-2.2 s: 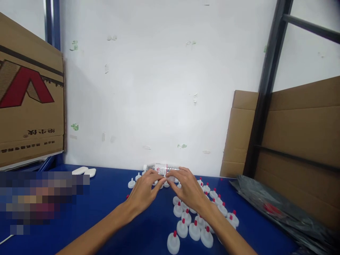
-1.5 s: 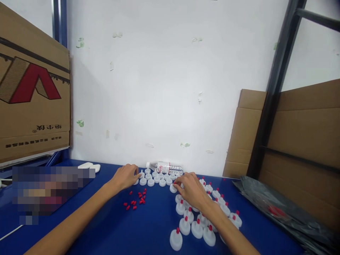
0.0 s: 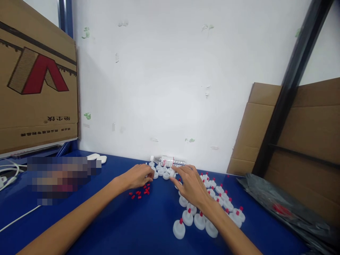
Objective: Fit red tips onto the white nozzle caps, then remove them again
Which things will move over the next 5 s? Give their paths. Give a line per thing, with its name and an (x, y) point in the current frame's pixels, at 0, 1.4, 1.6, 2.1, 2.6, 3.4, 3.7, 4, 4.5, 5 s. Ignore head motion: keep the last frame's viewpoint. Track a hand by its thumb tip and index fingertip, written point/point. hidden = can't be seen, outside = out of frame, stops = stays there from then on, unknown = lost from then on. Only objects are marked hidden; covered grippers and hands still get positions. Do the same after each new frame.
white nozzle cap: (172, 173) (169, 180) (165, 193) (172, 195) stops
white nozzle cap: hidden hidden hidden (155, 176) (168, 175) (172, 176) (170, 177) stops
small red tip: hidden hidden hidden hidden hidden (156, 173) (166, 170) (167, 173) stops
left hand: (150, 178)/(152, 182) (167, 176)/(167, 179) (168, 186)/(167, 188) (154, 173)/(157, 173) (166, 172)/(166, 172) (157, 174)/(158, 176) (168, 170)/(168, 171) (168, 173)/(169, 178) (167, 172)/(164, 183) (167, 173)/(162, 185)
right hand: (172, 177)/(170, 168) (169, 182)/(168, 176) (169, 184)/(169, 183) (168, 187)/(171, 189) (170, 179)/(168, 172) (171, 182)/(167, 171) (170, 182)/(167, 173) (171, 182)/(167, 175) (169, 181)/(163, 177) (168, 182)/(161, 178)

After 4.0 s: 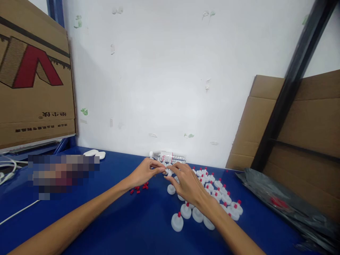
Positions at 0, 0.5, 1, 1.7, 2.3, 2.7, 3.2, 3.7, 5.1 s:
white nozzle cap: (171, 189) (171, 189) (171, 189) (170, 194) (170, 199) stops
white nozzle cap: (168, 171) (166, 171) (166, 173) (168, 184) (171, 189) stops
white nozzle cap: hidden hidden hidden (147, 168) (158, 171) (166, 170) (172, 174) (172, 175) (167, 172)
small red tip: (165, 168) (163, 167) (163, 169) (162, 182) hidden hidden hidden hidden hidden
left hand: (167, 168)/(167, 173) (165, 167)/(162, 178) (165, 168)/(161, 180) (150, 164)/(149, 164) (159, 165)/(155, 169) (165, 169)/(163, 174) (152, 182)/(145, 184) (153, 174)/(154, 176) (166, 170)/(161, 181)
right hand: (169, 177)/(166, 170) (167, 176)/(161, 172) (166, 176)/(159, 173) (162, 185)/(164, 184) (167, 191)/(166, 185) (167, 177)/(165, 168) (169, 177)/(168, 170) (170, 181)/(167, 170) (166, 178)/(163, 169)

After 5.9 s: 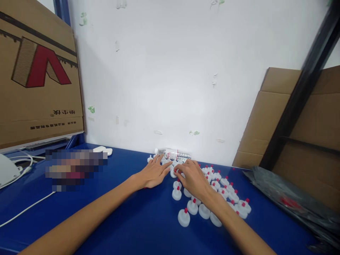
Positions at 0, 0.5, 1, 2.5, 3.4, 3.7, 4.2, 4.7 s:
white nozzle cap: hidden (172, 169) (177, 168) (174, 170) (189, 171) hidden hidden hidden
white nozzle cap: hidden hidden hidden hidden hidden (187, 160) (174, 164) (174, 166)
left hand: (170, 169)/(173, 162) (170, 164)/(170, 165) (149, 174)/(151, 173) (170, 167)/(167, 176) (165, 170)/(168, 173) (148, 171)/(150, 174) (148, 173)/(152, 176) (168, 162)/(170, 163)
right hand: (176, 172)/(176, 174) (173, 173)/(173, 163) (175, 170)/(174, 165) (175, 173)/(168, 164) (186, 161)/(187, 167) (184, 156)/(187, 161) (175, 168)/(170, 161) (174, 171)/(171, 159)

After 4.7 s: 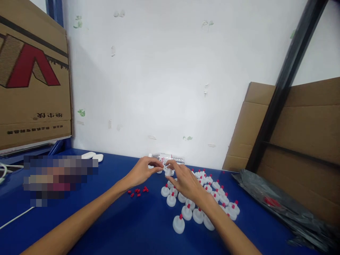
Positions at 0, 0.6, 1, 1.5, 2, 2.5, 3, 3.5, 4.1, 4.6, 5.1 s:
white nozzle cap: (169, 171) (169, 171) (169, 171) (183, 176) hidden hidden hidden hidden hidden hidden hidden
white nozzle cap: hidden hidden hidden hidden hidden hidden hidden (171, 172) (170, 169) (166, 167) (162, 171)
left hand: (163, 168)/(165, 169) (163, 165)/(165, 171) (163, 166)/(162, 174) (139, 170)/(134, 172) (133, 183)/(132, 184) (136, 187)/(127, 189) (135, 189)/(128, 191) (138, 179)/(137, 181) (160, 164)/(161, 166) (163, 165)/(164, 167) (160, 168)/(163, 175)
right hand: (169, 177)/(166, 165) (171, 174)/(164, 170) (169, 174)/(163, 170) (183, 166)/(178, 166) (179, 170)/(178, 172) (181, 174)/(179, 170) (180, 173)/(179, 172) (171, 165)/(174, 171) (170, 173)/(164, 158) (172, 171)/(160, 159) (173, 174)/(154, 162)

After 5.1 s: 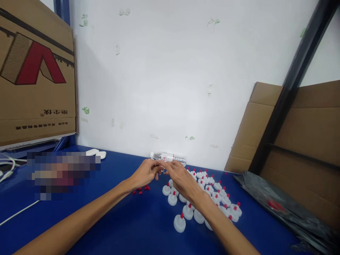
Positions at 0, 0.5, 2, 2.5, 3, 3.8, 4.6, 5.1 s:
white nozzle cap: (164, 169) (182, 175) hidden hidden hidden hidden hidden hidden
left hand: (162, 166)/(165, 174) (158, 165)/(159, 167) (164, 177)/(170, 174) (163, 179)/(172, 173) (162, 176)/(171, 172) (154, 175)/(153, 177) (151, 179)/(152, 181) (164, 165)/(165, 166)
right hand: (174, 173)/(156, 160) (178, 169)/(181, 167) (179, 167)/(184, 179) (177, 167)/(183, 180) (178, 166)/(184, 180) (177, 164)/(177, 171) (172, 169)/(172, 179) (172, 168)/(171, 165)

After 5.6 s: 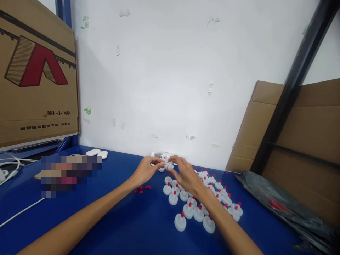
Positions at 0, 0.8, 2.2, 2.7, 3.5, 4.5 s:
white nozzle cap: (169, 166) (165, 173) hidden hidden hidden hidden
white nozzle cap: hidden hidden (164, 163) (156, 156) (169, 163) hidden
left hand: (165, 162)/(166, 166) (162, 169)/(161, 174) (161, 159)/(163, 160) (156, 153)/(156, 159) (150, 188)/(148, 184) (149, 176)/(151, 178)
right hand: (171, 169)/(167, 161) (167, 175)/(163, 173) (163, 167)/(162, 161) (171, 159)/(156, 159) (167, 165)/(167, 164) (169, 165)/(164, 162)

